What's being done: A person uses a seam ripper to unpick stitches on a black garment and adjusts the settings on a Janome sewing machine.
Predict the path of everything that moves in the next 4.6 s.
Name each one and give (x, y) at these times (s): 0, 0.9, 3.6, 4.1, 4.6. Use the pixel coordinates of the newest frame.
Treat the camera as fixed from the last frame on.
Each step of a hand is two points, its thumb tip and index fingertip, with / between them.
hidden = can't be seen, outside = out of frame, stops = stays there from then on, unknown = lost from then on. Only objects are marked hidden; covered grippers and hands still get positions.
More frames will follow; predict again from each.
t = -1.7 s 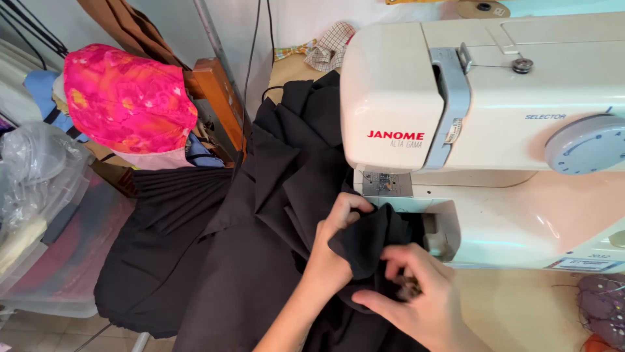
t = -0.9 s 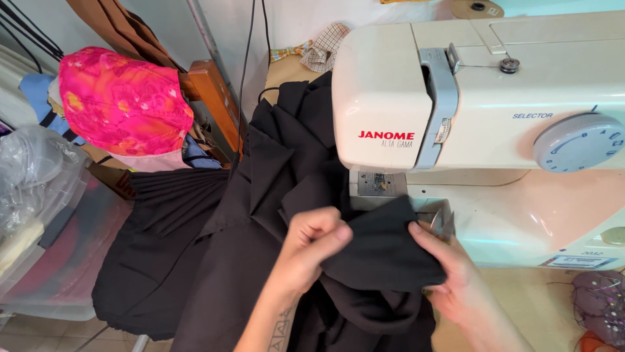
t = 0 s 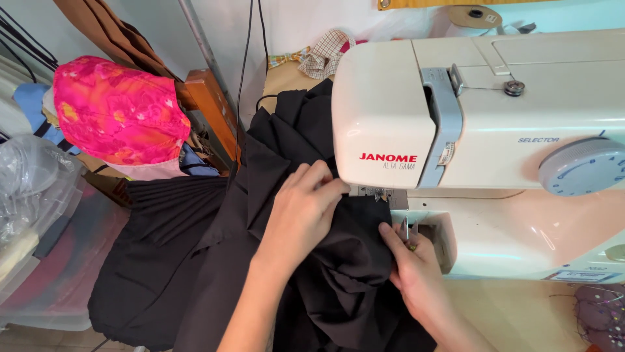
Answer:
black garment: (288, 244) (269, 238) (287, 236) (287, 237) (284, 242)
green-handled thread snips: (408, 238) (444, 217) hidden hidden (595, 308)
left hand: (334, 189)/(341, 192) (358, 240)/(367, 213) (379, 248)/(382, 214) (381, 249)/(383, 214) (350, 240)/(354, 228)
right hand: (382, 225)/(385, 235) (438, 186)/(428, 203) unknown

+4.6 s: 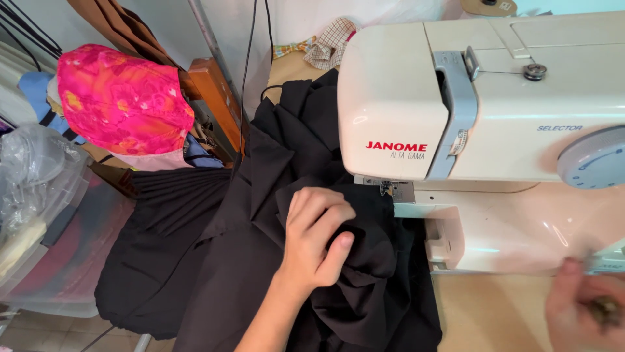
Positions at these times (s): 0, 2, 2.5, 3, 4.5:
black garment: (279, 235) (241, 331) stops
green-handled thread snips: (603, 309) hidden hidden hidden (605, 296)
black sewing thread: (502, 72) (502, 72) (502, 72) (502, 72) (550, 166)
left hand: (350, 234)/(355, 223) (467, 149)/(473, 81) (469, 151)/(481, 76) (403, 170)/(474, 81) (479, 289)/(475, 311)

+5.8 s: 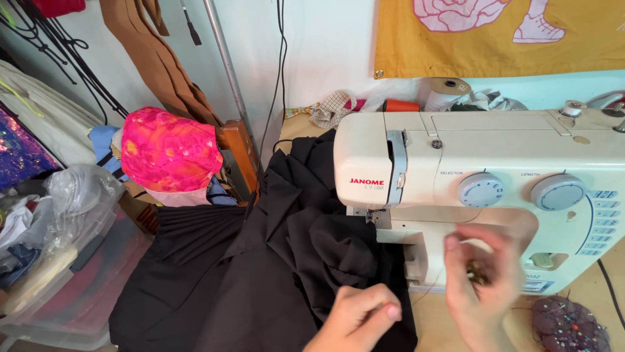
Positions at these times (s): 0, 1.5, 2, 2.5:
green-handled thread snips: (476, 274) (453, 184) (445, 191) (440, 194)
black sewing thread: (436, 196) (405, 142) (413, 133) (416, 149)
left hand: (400, 305)/(393, 317) (377, 139)/(381, 145) (386, 114)/(387, 122) (396, 197)/(397, 217)
right hand: (446, 235)/(453, 227) (460, 171)/(433, 143) (454, 195)/(433, 143) (453, 196)/(432, 141)

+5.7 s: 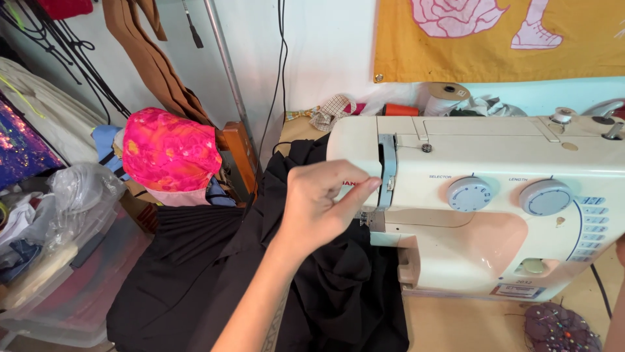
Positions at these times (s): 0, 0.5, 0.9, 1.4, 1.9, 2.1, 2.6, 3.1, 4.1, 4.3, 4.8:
green-handled thread snips: hidden hidden hidden (450, 301) (382, 267) (382, 274) (382, 288) (405, 264) (396, 260) (398, 261) (400, 272)
black sewing thread: (385, 188) (382, 149) (383, 149) (375, 228) (365, 240) (361, 259) (380, 254) (367, 251) (367, 231) (365, 230) (365, 254)
left hand: (375, 181)/(375, 190) (369, 133)/(368, 140) (374, 149)/(372, 156) (374, 244)/(364, 257) (355, 243)/(346, 263) (353, 245)/(336, 262) (371, 247)/(375, 253) (362, 252)/(348, 266) (353, 212)/(344, 222) (353, 220)/(353, 227) (361, 264)/(358, 268)

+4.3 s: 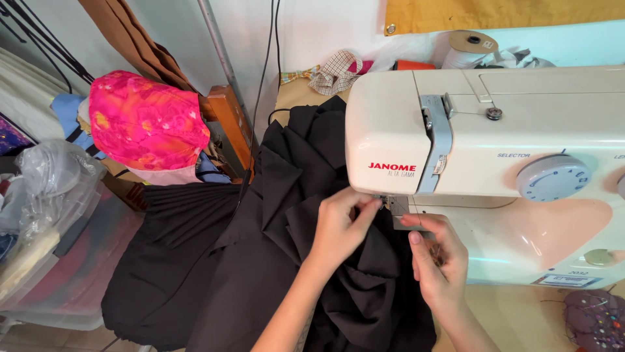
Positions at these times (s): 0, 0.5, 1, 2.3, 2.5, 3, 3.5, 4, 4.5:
green-handled thread snips: (436, 251) (438, 264) (441, 268) (468, 263) (462, 265) (437, 260) (427, 275) (408, 270) (411, 268)
black sewing thread: (393, 213) (394, 244) (395, 239) (417, 228) (416, 227) (398, 226) (392, 214) (398, 225) (403, 234)
left hand: (377, 201)/(377, 209) (393, 258)/(389, 264) (382, 234)/(375, 244) (399, 270)/(411, 238) (420, 279)/(415, 249) (339, 215)/(348, 244) (360, 231)/(368, 250) (370, 246)/(375, 266) (378, 261)/(375, 281)
right hand: (414, 234)/(405, 221) (413, 245)/(398, 250) (406, 248)/(403, 251) (440, 233)/(436, 231) (432, 235)/(428, 234) (414, 237)/(417, 235) (439, 264)/(413, 253) (407, 240)/(390, 262) (413, 237)/(399, 268)

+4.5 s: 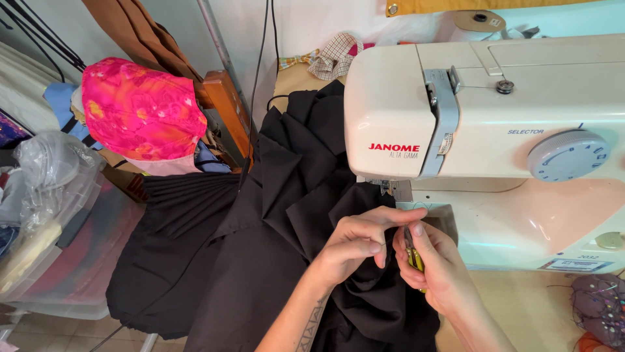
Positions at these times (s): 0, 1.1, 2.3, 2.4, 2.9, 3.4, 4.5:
green-handled thread snips: (414, 254) (413, 254) (429, 276) (433, 281) (428, 292) stops
black sewing thread: (405, 219) (401, 225) (403, 230) (406, 236) (410, 243) (417, 201) (393, 208)
left hand: (379, 247)/(377, 267) (372, 262)/(370, 277) (371, 235)/(363, 253) (374, 236)/(364, 252) (377, 238)/(367, 252) (338, 220)/(340, 207) (383, 216)/(384, 215)
right hand: (416, 222)/(402, 255) (421, 225)/(402, 252) (418, 276)/(430, 271) (428, 280)/(437, 277) (424, 254)/(423, 252) (439, 215)/(430, 210) (408, 216)/(399, 210)

